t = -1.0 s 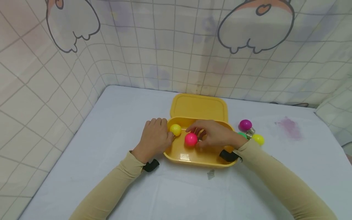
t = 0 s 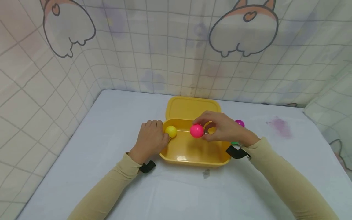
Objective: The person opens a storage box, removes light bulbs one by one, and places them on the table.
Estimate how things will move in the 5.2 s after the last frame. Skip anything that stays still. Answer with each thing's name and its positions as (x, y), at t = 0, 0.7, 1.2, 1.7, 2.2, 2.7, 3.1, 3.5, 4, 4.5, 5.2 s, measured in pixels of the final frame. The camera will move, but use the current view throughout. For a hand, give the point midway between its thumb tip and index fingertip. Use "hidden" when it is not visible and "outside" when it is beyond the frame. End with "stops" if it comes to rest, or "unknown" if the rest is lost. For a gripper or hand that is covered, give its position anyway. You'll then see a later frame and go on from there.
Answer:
pink light bulb: (197, 131) (215, 125) (227, 121) (239, 119) (246, 121) (253, 120) (256, 121) (257, 125) (256, 127) stops
right hand: (197, 131) (213, 126) (224, 122) (236, 121) (243, 123) (250, 122) (254, 122) (254, 126) (253, 128) stops

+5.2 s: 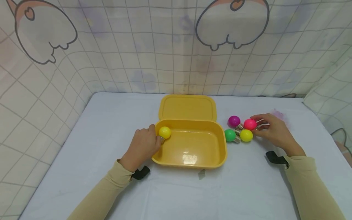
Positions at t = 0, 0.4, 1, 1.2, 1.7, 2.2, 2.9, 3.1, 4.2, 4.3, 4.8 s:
right hand: (248, 125) (248, 126) (249, 124) (250, 122) (245, 115) (218, 115) (184, 121) (176, 123) (159, 133) stops

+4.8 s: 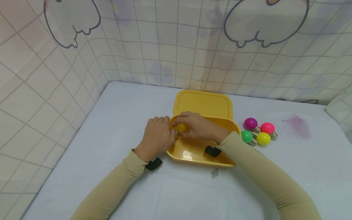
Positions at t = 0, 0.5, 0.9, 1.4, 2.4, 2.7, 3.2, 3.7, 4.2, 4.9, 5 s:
yellow light bulb: (180, 128) (180, 130) (181, 130) (183, 132) (199, 120) (208, 119) (228, 117) (249, 117) (264, 121) (277, 129) (279, 131)
right hand: (176, 130) (178, 130) (179, 131) (179, 133) (196, 122) (206, 120) (225, 118) (246, 119) (260, 121) (274, 127) (275, 129)

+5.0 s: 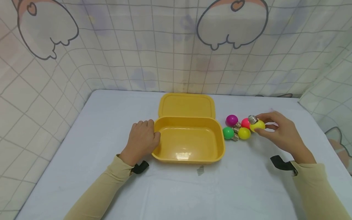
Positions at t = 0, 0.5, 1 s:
yellow light bulb: (257, 125) (260, 133) (260, 136)
right hand: (252, 123) (254, 130) (253, 134)

